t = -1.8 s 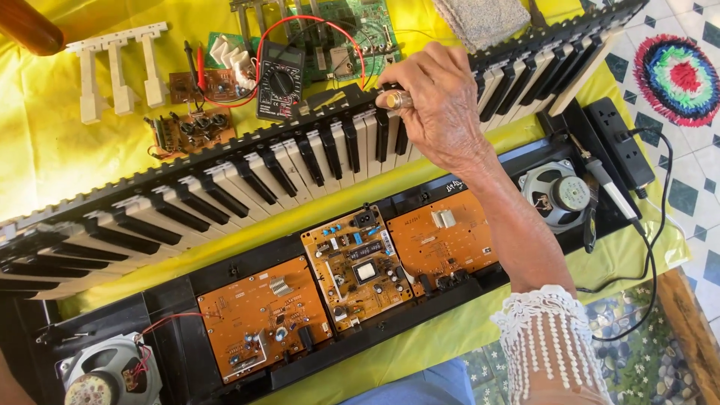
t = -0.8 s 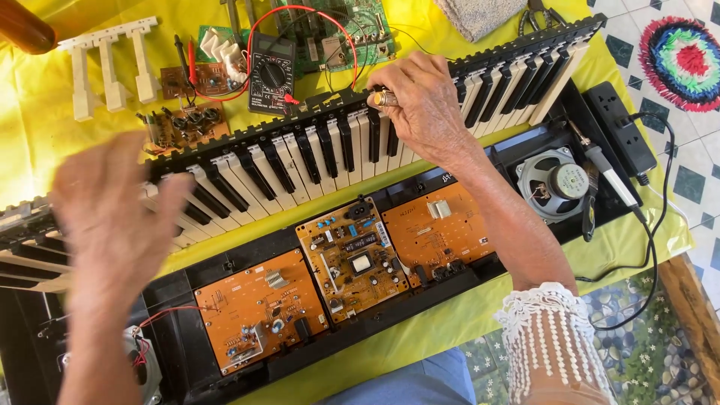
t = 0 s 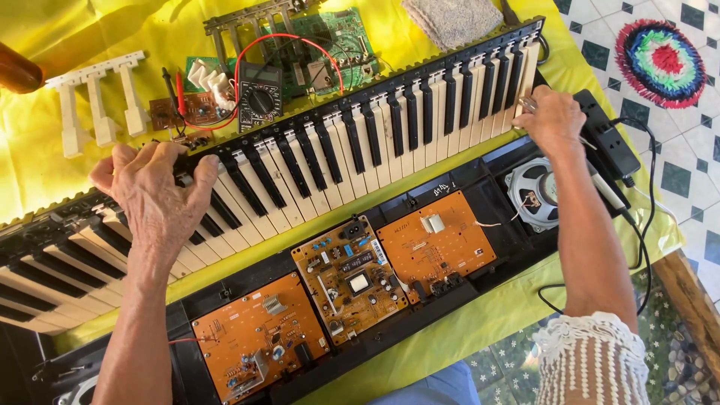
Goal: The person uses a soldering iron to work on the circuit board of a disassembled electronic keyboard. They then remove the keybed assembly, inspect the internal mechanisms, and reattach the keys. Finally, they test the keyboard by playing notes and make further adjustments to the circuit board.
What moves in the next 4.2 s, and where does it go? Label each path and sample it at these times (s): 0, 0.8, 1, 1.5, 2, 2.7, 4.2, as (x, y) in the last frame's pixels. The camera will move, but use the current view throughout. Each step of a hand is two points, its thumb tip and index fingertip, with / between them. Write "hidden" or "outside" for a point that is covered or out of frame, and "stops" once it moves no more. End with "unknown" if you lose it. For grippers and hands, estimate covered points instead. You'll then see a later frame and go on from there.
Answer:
keybed assembly with black and white keys: (295, 164) (325, 181) (327, 185) (320, 233) (324, 251) (319, 266) (330, 269)
screwdriver with clear handle: (529, 106) (585, 102) (587, 108) hidden hidden hidden (620, 149)
left hand: (206, 159)/(184, 175) (232, 222)/(183, 218) (225, 234)/(172, 224) (233, 311)/(185, 292) (235, 325)/(204, 320) (226, 355)/(207, 333) (248, 364)/(230, 343)
right hand: (515, 118)/(532, 108) (547, 113)/(564, 95) (554, 116)/(559, 103) (547, 133)/(543, 129) (547, 137)/(544, 132) (549, 144)/(549, 138) (588, 148)/(563, 140)

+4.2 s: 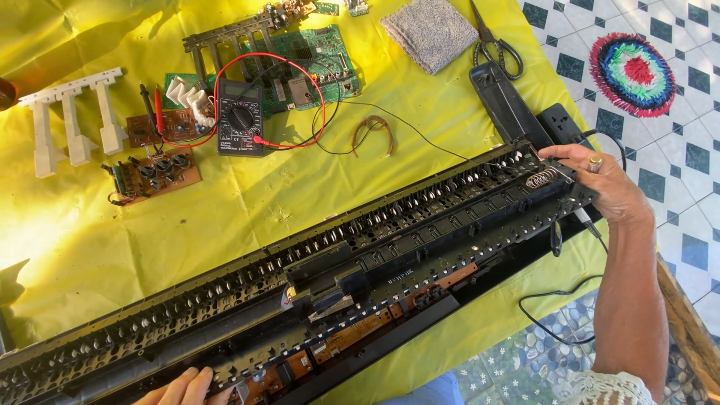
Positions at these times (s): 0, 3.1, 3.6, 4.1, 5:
keybed assembly with black and white keys: (315, 288) (266, 320) (289, 304) (281, 312) (279, 317)
screwdriver with clear handle: (594, 165) hidden (396, 300) (386, 307) (389, 308)
left hand: (231, 388)/(212, 367) (194, 397)/(212, 387) (192, 403)/(210, 393) (193, 399)/(199, 397) outside

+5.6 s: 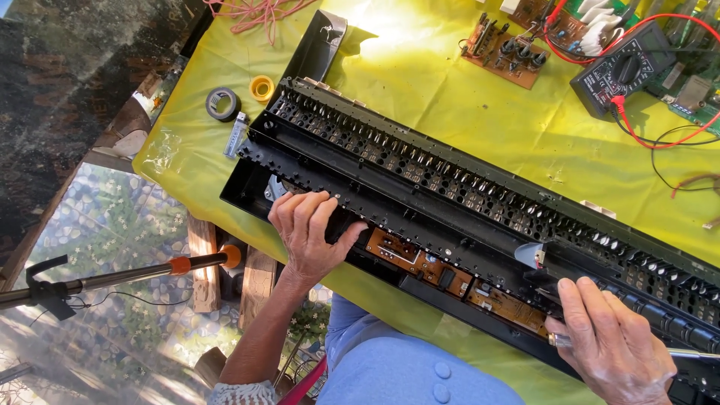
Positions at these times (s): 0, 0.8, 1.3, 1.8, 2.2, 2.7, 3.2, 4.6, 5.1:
keybed assembly with black and white keys: (542, 253) (543, 255) (546, 256) (548, 252) (550, 253) (558, 253) (597, 219) (584, 152) (571, 144)
screwdriver with clear handle: (624, 347) (627, 349) (632, 352) (632, 347) (635, 348) (645, 346) (667, 274) (715, 124) (719, 121)
left hand: (366, 223)/(335, 202) (340, 202)/(328, 200) (339, 200)/(336, 196) (364, 210)/(343, 198) (373, 220)/(345, 201) (375, 192)/(380, 201) (429, 161)/(406, 136) (467, 43)/(468, 15) outside
right hand: (546, 321)/(563, 283) (553, 320)/(569, 282) (553, 324)/(570, 284) (551, 320)/(566, 280) (552, 323)/(567, 280) (563, 318)/(574, 274) (632, 271)/(641, 207) (671, 156)/(680, 108) (672, 153)/(681, 104)

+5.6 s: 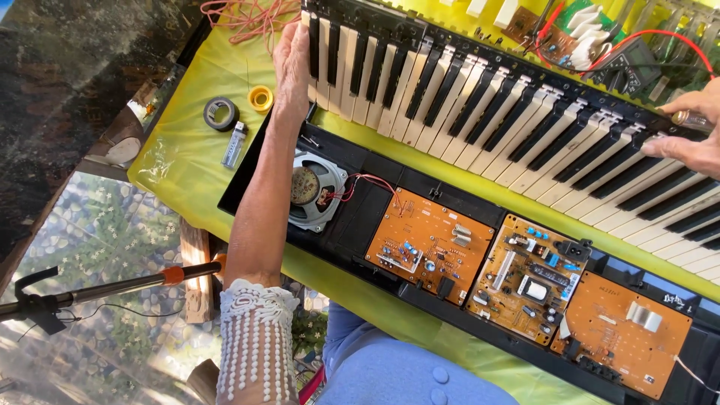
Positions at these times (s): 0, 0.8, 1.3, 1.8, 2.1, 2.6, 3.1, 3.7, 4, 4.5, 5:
keybed assembly with black and white keys: (562, 141) (561, 137) (572, 111) (580, 139) (555, 153) (549, 163) (550, 157) (549, 159) (550, 155) (540, 163) (524, 165)
screwdriver with clear handle: (693, 119) (709, 117) (710, 117) (711, 117) (712, 117) (669, 121) (641, 121) (672, 131) (578, 216) (660, 233) outside
left hand: (303, 29)/(316, 19) (305, 17)/(316, 7) outside outside (310, 17)/(319, 18) (317, 25)/(303, 51) (321, 24)/(310, 60) (329, 29)/(321, 55) (332, 32)/(321, 48) (324, 34)/(317, 50) (318, 35)/(310, 49)
right hand: (646, 147)/(662, 112) (659, 142)/(680, 121) unknown

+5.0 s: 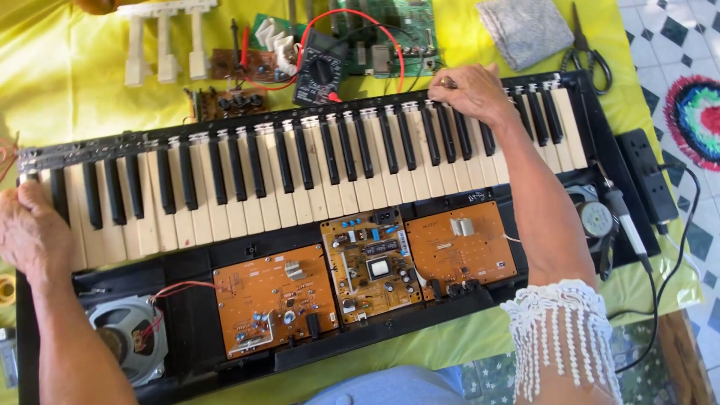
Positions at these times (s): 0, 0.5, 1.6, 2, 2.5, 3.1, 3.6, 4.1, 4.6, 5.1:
keybed assembly with black and white keys: (321, 163) (317, 159) (338, 143) (328, 148) (314, 156) stops
screwdriver with clear handle: (452, 83) (445, 77) (450, 68) (461, 131) (445, 209) (369, 228) (360, 221) (303, 229) (303, 232) (333, 237)
left hand: (19, 185)/(33, 198) (24, 188)/(43, 205) (22, 184)/(47, 202) (16, 183)/(36, 205) (111, 212)/(36, 187) (184, 264)/(145, 241) (214, 267)/(163, 247) (232, 262)/(183, 240) (227, 260)/(212, 233) (234, 258)/(229, 224)
right hand: (430, 93)/(435, 91) (424, 86)/(434, 89) (428, 72)/(437, 75) (430, 118)/(407, 117) (422, 197)/(389, 179) (336, 228)/(314, 228) (327, 231)/(310, 232) (262, 239)/(236, 238) (261, 239)/(245, 233) (290, 238)/(265, 227)

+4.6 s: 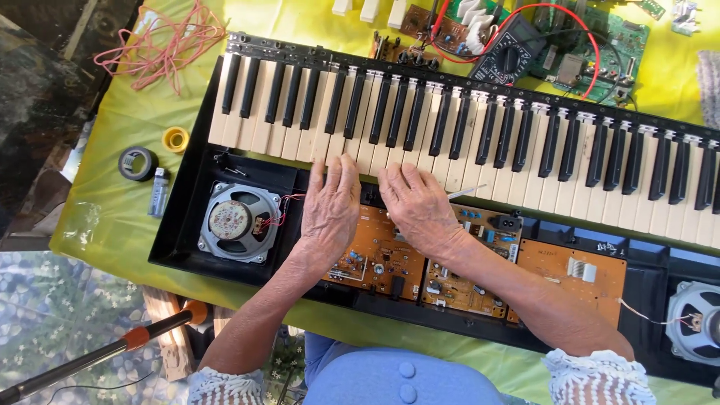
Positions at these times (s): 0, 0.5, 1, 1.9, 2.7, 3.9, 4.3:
screwdriver with clear handle: (436, 200) (466, 217) (506, 238) (532, 224) (528, 214) (531, 213) (543, 210)
left hand: (351, 195)/(355, 165) (361, 196)/(376, 164) (378, 198)/(388, 177) (435, 182)/(441, 151) (434, 188)/(449, 143) (458, 187)/(469, 147) (457, 186)/(474, 142)
right hand: (395, 189)/(385, 178) (423, 200)/(410, 180) (481, 218)/(457, 181) (515, 206)/(489, 170) (517, 203)/(500, 157) (503, 186)/(482, 157) (529, 183)/(517, 149)

